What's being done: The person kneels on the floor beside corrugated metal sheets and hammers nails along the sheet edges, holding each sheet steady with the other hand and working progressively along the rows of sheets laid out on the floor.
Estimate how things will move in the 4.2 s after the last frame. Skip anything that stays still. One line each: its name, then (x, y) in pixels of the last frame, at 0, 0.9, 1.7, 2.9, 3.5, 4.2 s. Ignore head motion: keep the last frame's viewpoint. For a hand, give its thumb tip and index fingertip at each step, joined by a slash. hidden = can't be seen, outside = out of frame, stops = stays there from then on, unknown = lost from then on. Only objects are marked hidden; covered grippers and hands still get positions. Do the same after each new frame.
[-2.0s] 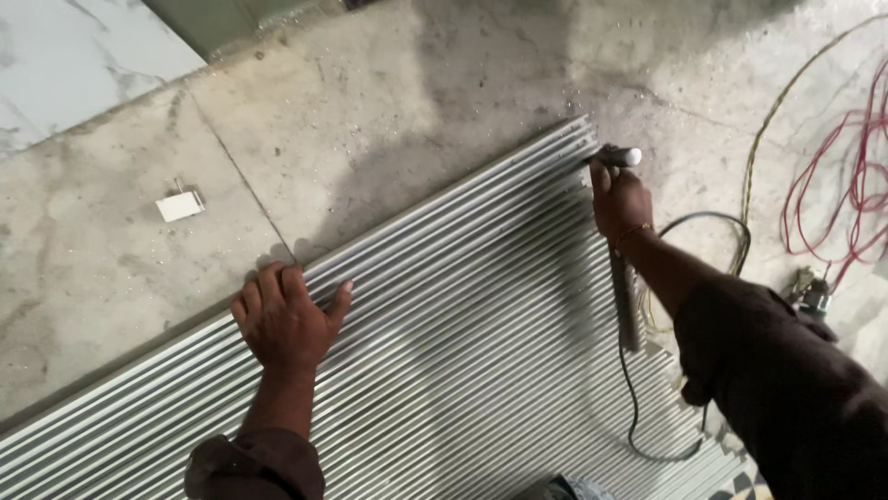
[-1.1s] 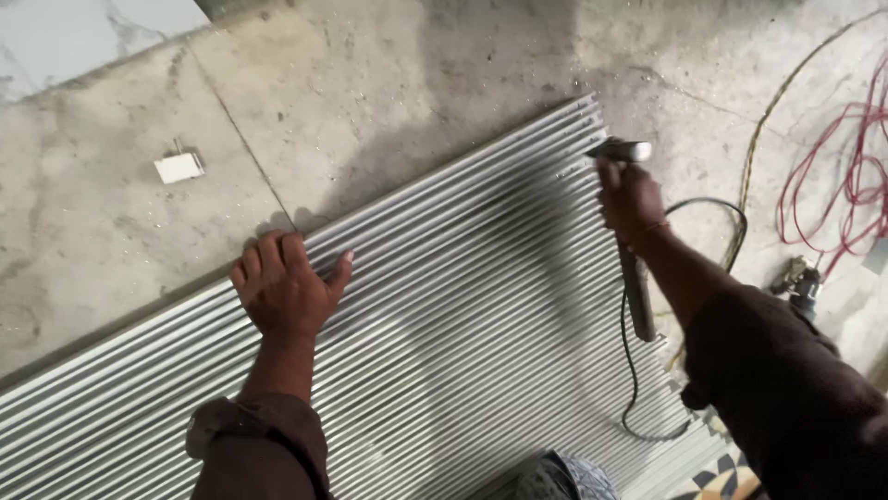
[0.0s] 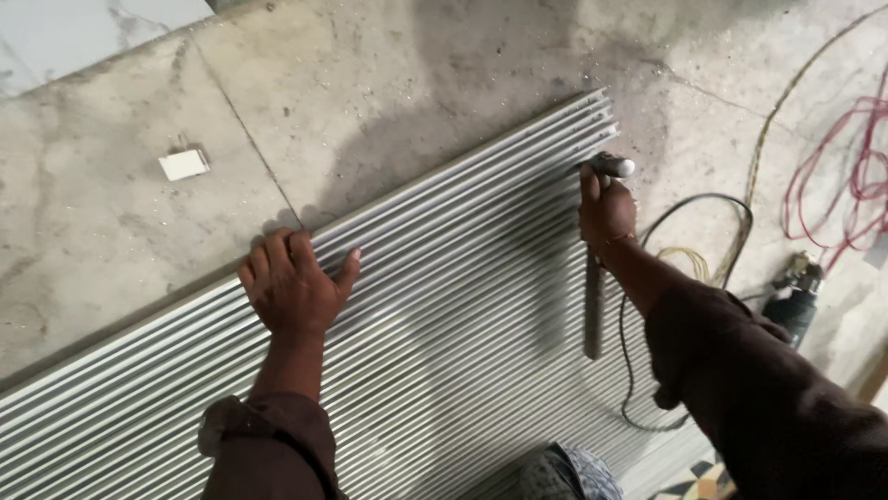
hammer: (601, 236) (636, 268) (632, 238) (615, 253) (652, 253) (640, 254)
left hand: (352, 244)/(302, 237) (345, 243)/(301, 240) (382, 273)/(316, 227) (395, 268)/(332, 219) (392, 266)/(330, 220) (399, 268)/(337, 221)
right hand: (584, 170)/(589, 194) (631, 197)/(620, 221) (597, 186)/(604, 199) (597, 188)/(601, 208) (622, 191)/(625, 202) (626, 194)/(624, 220)

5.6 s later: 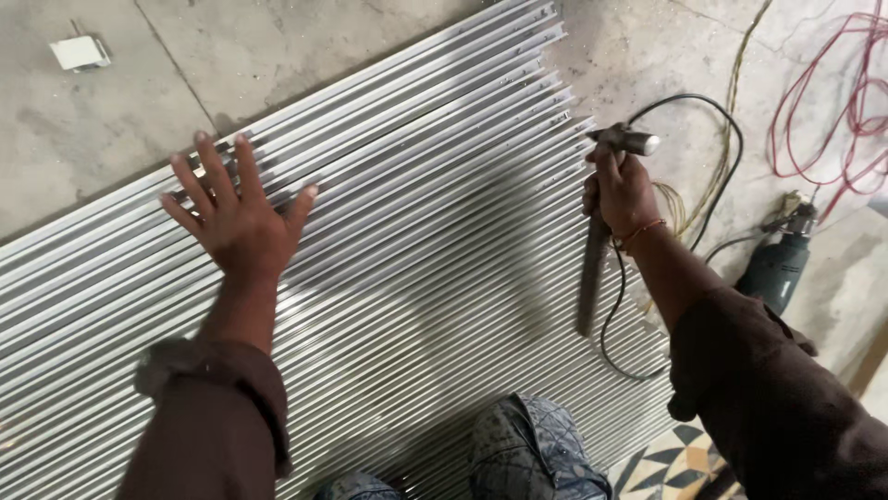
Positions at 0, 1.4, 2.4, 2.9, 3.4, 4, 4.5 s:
hammer: (604, 215) (563, 217) (615, 203) (589, 219) (579, 220) (611, 228) (616, 224)
left hand: (318, 179)/(238, 129) (368, 235)/(304, 185) (363, 236)/(302, 185) (365, 239)/(301, 190) stops
right hand: (599, 142)/(586, 159) (541, 151)/(552, 165) (582, 147)/(588, 144) (584, 147)/(583, 172) (569, 152)/(572, 176) (583, 174)/(591, 186) (575, 168)/(581, 160)

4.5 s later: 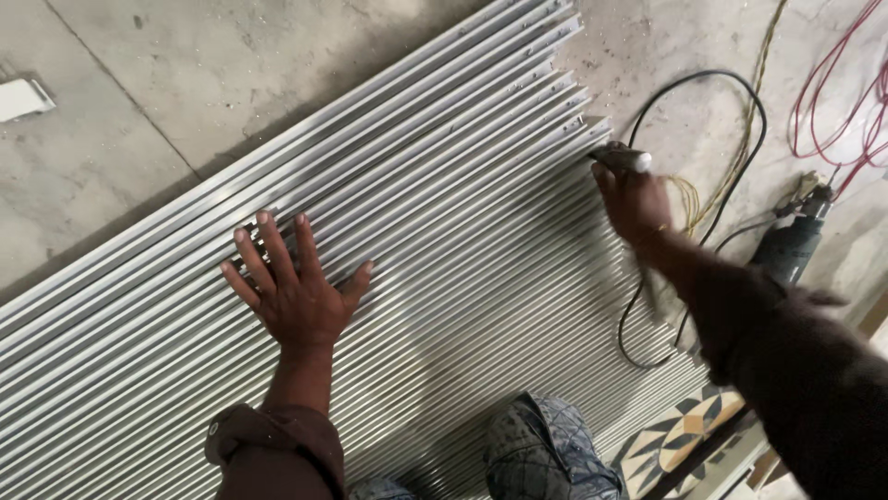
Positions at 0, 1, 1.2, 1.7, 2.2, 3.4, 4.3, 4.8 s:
hammer: (635, 222) (628, 243) (623, 242) (597, 253) (633, 234) (615, 250) (641, 243) (601, 264)
left hand: (367, 258)/(297, 214) (366, 253)/(298, 204) (375, 257)/(304, 218) (381, 271)/(310, 235) (380, 273)/(311, 240) (377, 269)/(308, 235) (403, 296)/(331, 243) (404, 294)/(332, 243)
right hand: (592, 162)/(599, 151) (614, 176)/(610, 209) (585, 188)/(589, 176) (582, 180)/(595, 180) (583, 200)/(585, 181) (577, 203)/(579, 188) (593, 206)/(604, 195) (575, 207)/(583, 212)

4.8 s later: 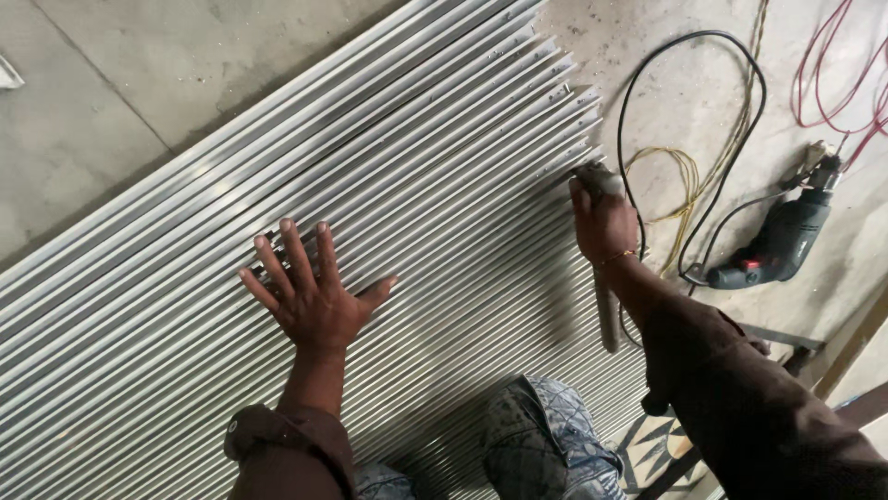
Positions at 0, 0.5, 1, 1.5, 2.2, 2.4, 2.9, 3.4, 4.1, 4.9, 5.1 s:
hammer: (601, 242) (618, 256) (631, 232) (599, 251) (627, 261) (625, 260) (639, 246) (603, 266) (620, 280) (584, 275) (588, 271)
left hand: (394, 274)/(319, 222) (389, 271)/(321, 219) (400, 287)/(332, 251) (399, 292)/(332, 253) (399, 286)/(332, 250) (415, 306)/(339, 255) (411, 305)/(339, 255) (409, 304)/(340, 254) (429, 312)/(366, 265) (433, 317)/(386, 271) (436, 311)/(388, 267)
right hand: (572, 184)/(581, 189) (609, 189)/(607, 212) (594, 187)/(596, 171) (595, 184)/(593, 191) (614, 205)/(612, 231) (600, 210)/(607, 199) (590, 217)/(603, 205) (569, 216)/(577, 215) (597, 230)/(597, 220) (562, 219)/(572, 225) (562, 221)/(569, 223)

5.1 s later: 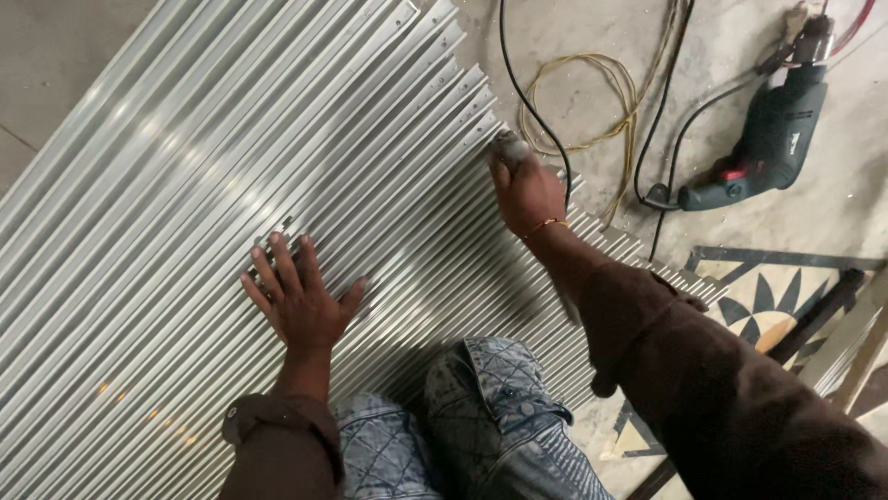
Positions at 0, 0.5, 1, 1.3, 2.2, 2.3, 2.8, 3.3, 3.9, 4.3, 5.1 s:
hammer: (534, 211) (567, 207) (570, 221) (573, 210) (547, 230) (539, 231) (577, 233) (576, 224) (550, 242) (538, 248) (573, 246)
left hand: (364, 274)/(303, 235) (365, 275)/(305, 233) (368, 273)/(306, 233) (363, 278)/(304, 237) (363, 273)/(305, 234) (363, 273)/(304, 233) (362, 270)/(303, 230) (375, 280)/(305, 232) (386, 292)/(318, 238) (387, 292)/(320, 237) (401, 314)/(347, 263)
right hand: (491, 159)/(508, 162) (515, 148)/(519, 139) (525, 170)/(531, 152) (519, 173)/(535, 159) (496, 177)/(504, 171) (491, 187)/(512, 185) (535, 181)/(542, 172) (521, 189)/(529, 175) (515, 179)/(525, 172) (503, 191)/(512, 188) (528, 207)/(531, 190)

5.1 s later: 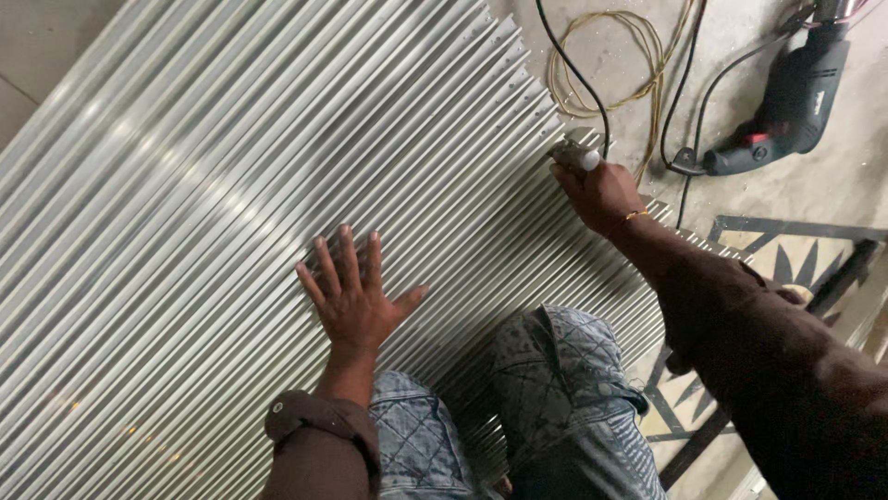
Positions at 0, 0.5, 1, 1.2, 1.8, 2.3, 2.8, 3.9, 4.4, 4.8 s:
hammer: (605, 211) (592, 222) (575, 224) (620, 219) (639, 199) (615, 219) (615, 224) (711, 250) (727, 275) (753, 209)
black power cord: (697, 28) (697, 28) (697, 28) (697, 28) (697, 28) (697, 28) hidden (693, 138) (699, 154) (733, 80)
right hand: (557, 171)/(559, 156) (550, 161)/(559, 162) (538, 171)/(553, 183) (567, 172)/(571, 168) (584, 165)/(591, 149) (574, 163)/(582, 166) (574, 177)/(587, 159) (679, 195)/(705, 195) (705, 229)/(717, 222) (752, 140)/(756, 140)

